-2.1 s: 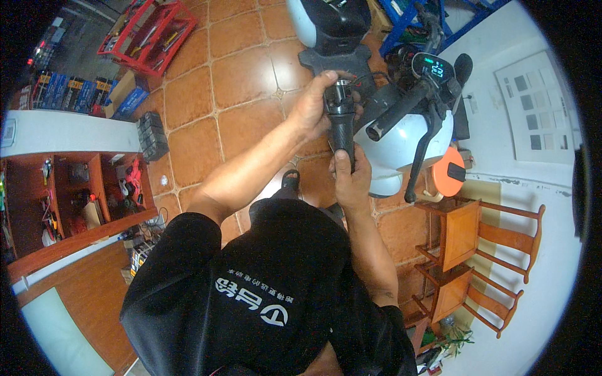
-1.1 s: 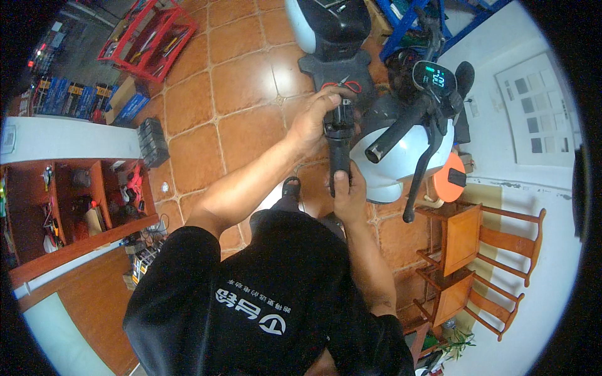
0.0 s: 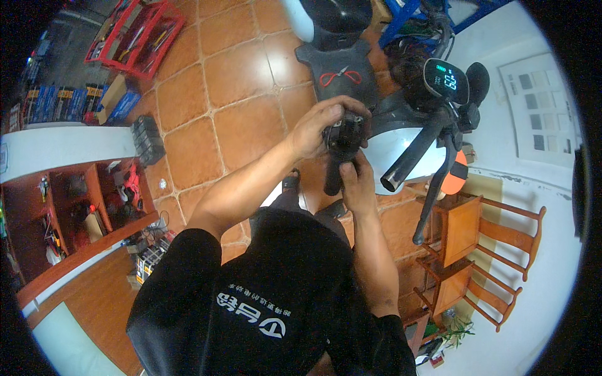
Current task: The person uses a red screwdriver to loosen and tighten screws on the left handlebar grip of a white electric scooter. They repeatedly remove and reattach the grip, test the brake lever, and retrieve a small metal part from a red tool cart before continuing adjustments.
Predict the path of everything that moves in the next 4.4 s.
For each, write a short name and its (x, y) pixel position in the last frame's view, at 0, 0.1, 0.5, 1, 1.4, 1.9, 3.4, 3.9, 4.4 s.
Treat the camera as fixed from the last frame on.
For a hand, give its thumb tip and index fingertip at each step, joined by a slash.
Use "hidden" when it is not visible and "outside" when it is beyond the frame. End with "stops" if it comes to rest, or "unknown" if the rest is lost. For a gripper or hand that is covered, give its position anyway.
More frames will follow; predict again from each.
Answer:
black throttle grip with switch housing: (340, 148) (338, 147) (340, 140) (343, 143) (337, 133) (341, 150) (338, 150) (340, 157) (369, 154)
left hand: (340, 110)/(365, 113) (339, 111)/(363, 112) (339, 115)/(361, 111) (339, 121)/(361, 114) (327, 96)/(350, 102) (342, 102)/(363, 118) (319, 102)/(351, 100) (326, 113)/(353, 105) (352, 121)/(362, 106)
right hand: (343, 162)/(340, 149) (341, 159)/(337, 147) (340, 156)/(339, 139) (341, 159)/(342, 139) (331, 151)/(344, 132) (331, 162)/(352, 144) (338, 160)/(345, 143) (348, 160)/(338, 148) (387, 158)/(361, 148)

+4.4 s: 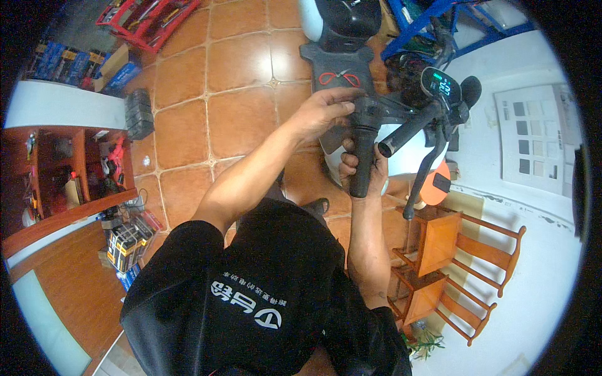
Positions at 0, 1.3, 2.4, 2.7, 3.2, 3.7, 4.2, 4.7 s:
black throttle grip with switch housing: (363, 139) (365, 146) (360, 137) (363, 136) (363, 138) (348, 126) stops
left hand: (352, 106)/(362, 95) (356, 114)/(366, 104) (356, 128)/(370, 107) (358, 130)/(369, 107) (355, 138)/(364, 112) (338, 125)/(356, 111) (330, 128)/(355, 117) (335, 123)/(360, 112)
right hand: (380, 146)/(356, 133) (378, 148)/(364, 138) (358, 137)/(372, 131) (368, 139)/(376, 129) (361, 139)/(365, 130) (365, 134)/(355, 126) (357, 137)/(350, 128) (359, 142)/(348, 129)

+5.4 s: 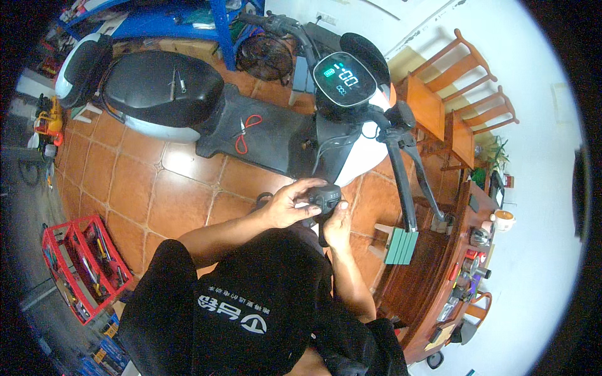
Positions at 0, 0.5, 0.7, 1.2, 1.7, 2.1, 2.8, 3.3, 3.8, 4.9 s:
black throttle grip with switch housing: (324, 204) (323, 204) (323, 204) (327, 195) (311, 208) (278, 204) (319, 221) (319, 225) (357, 212) (346, 235)
left hand: (317, 212)/(322, 183) (316, 211)/(323, 182) (315, 212)/(320, 183) (319, 206)/(314, 181) (306, 190)/(312, 176) (280, 183)/(281, 168) (318, 208)/(320, 194) (332, 178)/(313, 162) (374, 160)/(342, 146) (360, 215)/(319, 186)
right hand: (343, 200)/(324, 192) (336, 204)/(327, 191) (331, 204)/(330, 189) (328, 205)/(332, 184) (408, 223)/(412, 208) (451, 277)/(453, 278) (444, 287)/(444, 287) (449, 207)/(447, 201) (397, 178)/(396, 179) (341, 136)/(335, 138)

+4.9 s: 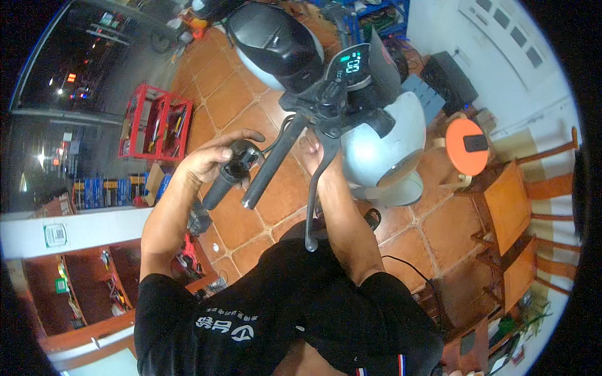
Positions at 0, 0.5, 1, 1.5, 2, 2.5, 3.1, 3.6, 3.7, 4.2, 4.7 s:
black throttle grip with switch housing: (229, 173) (233, 161) (234, 160) (239, 161) (235, 175) (239, 211) (256, 223) (240, 216) stops
left hand: (229, 153)/(259, 136) (232, 141)/(266, 127) (237, 134)/(267, 124) (240, 128)/(270, 123) (235, 154)/(263, 149) (231, 194)/(259, 168) (230, 199)/(267, 176) (222, 191)/(266, 168) (222, 190)/(267, 168) (232, 192)/(268, 171) (219, 195)/(269, 179)
right hand: (324, 120)/(318, 119) (332, 109)/(328, 102) (323, 111)/(322, 106) (323, 112)/(319, 110) (321, 119)/(315, 117) (320, 125)/(316, 122) (317, 129)/(306, 134) (320, 122)/(304, 129) (320, 123)/(305, 130) (323, 133)/(306, 141) (321, 140)/(303, 148)

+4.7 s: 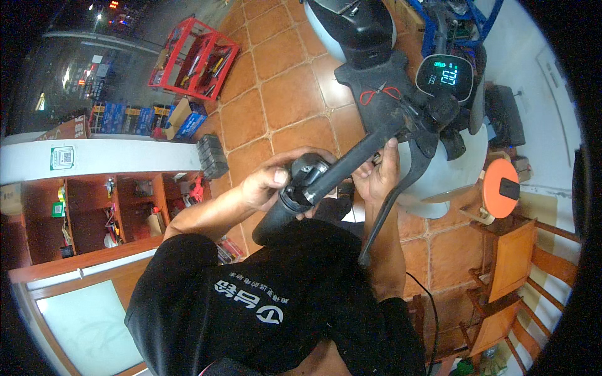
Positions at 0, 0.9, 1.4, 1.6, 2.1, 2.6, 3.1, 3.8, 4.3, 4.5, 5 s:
black throttle grip with switch housing: (290, 200) (287, 195) (285, 209) (287, 213) (288, 214) (290, 212) (291, 212) (322, 175) (327, 165) (321, 167) (321, 168)
left hand: (281, 175)/(333, 164) (301, 187)/(333, 158) (315, 177)/(326, 159) (320, 169)/(327, 156) (308, 170)/(322, 157) (307, 172)/(317, 156) (320, 168)/(309, 151) (354, 123)/(358, 132) (357, 105)/(362, 127) (352, 103)/(357, 125) (355, 107)/(357, 124)
right hand: (395, 137)/(373, 138) (333, 177)/(338, 159) (335, 177)/(340, 155) (335, 175)/(340, 157) (338, 165)/(339, 146) (333, 167)/(339, 151) (330, 168)/(332, 149) (386, 190)/(382, 187) (396, 128)/(381, 130) (391, 128)/(372, 124) (385, 119)/(374, 126)

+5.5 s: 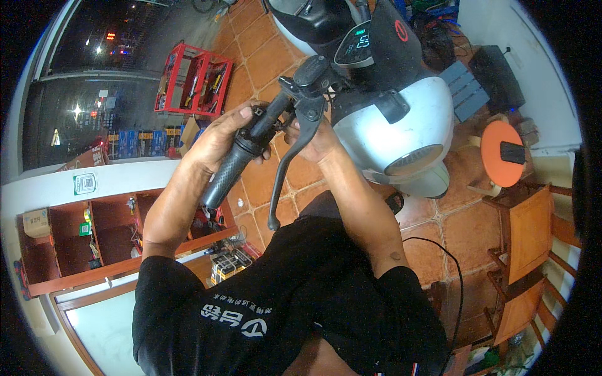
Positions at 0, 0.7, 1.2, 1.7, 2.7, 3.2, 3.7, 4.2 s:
black throttle grip with switch housing: (238, 155) (239, 156) (239, 159) (234, 164) (234, 165) (220, 188) (226, 196) (219, 194)
left hand: (248, 106)/(272, 109) (241, 108)/(271, 115) (238, 117)/(267, 122) (233, 117)/(265, 126) (235, 129)/(267, 128) (217, 157)/(246, 150) (208, 155)/(240, 151) (217, 150)/(244, 146)
right hand: (301, 113)/(291, 106) (305, 111)/(295, 108) (301, 108)/(295, 114) (297, 107)/(292, 111) (301, 124)/(304, 127) (284, 148)/(274, 144) (283, 142)/(277, 144) (284, 143)/(279, 143)

